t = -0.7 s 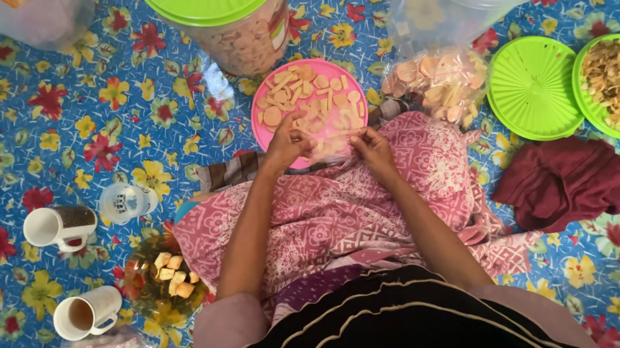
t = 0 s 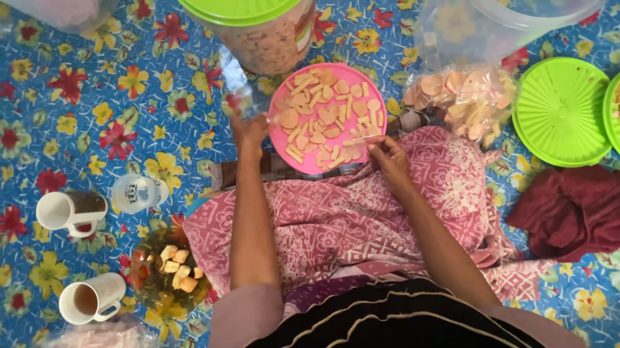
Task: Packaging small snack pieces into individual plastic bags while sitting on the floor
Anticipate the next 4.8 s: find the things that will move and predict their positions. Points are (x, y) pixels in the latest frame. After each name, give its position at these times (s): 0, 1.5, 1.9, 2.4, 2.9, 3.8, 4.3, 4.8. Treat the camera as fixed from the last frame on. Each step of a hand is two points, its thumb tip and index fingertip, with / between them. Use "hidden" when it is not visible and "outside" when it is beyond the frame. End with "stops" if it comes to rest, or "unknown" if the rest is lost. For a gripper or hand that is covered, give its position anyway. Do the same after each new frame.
small clear plastic bag: (358, 143) (348, 149) (354, 144) (352, 148) (354, 153) (357, 150) (324, 115) (240, 95)
left hand: (262, 113)/(237, 109) (331, 136)/(334, 125) (357, 149)/(356, 144) (353, 151)/(353, 149) (350, 162)/(343, 162) (357, 160)/(357, 144) (322, 120)/(318, 111) (239, 101)/(228, 97)
right hand: (370, 145)/(370, 140) (358, 152)/(357, 149) (356, 150)/(356, 149) (352, 157)/(354, 157) (362, 159)/(353, 160) (367, 162)/(359, 154) (351, 155)/(346, 147) (320, 144)/(317, 138)

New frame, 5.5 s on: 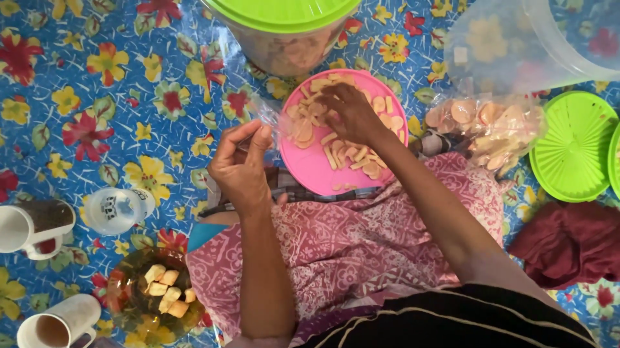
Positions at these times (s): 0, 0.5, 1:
small clear plastic bag: (270, 116) (279, 118) (283, 118)
pile of loose round and stick snacks: (344, 126) (349, 140) (344, 144)
right hand: (322, 119)/(319, 102) (339, 133)/(324, 125) (359, 133)/(355, 122)

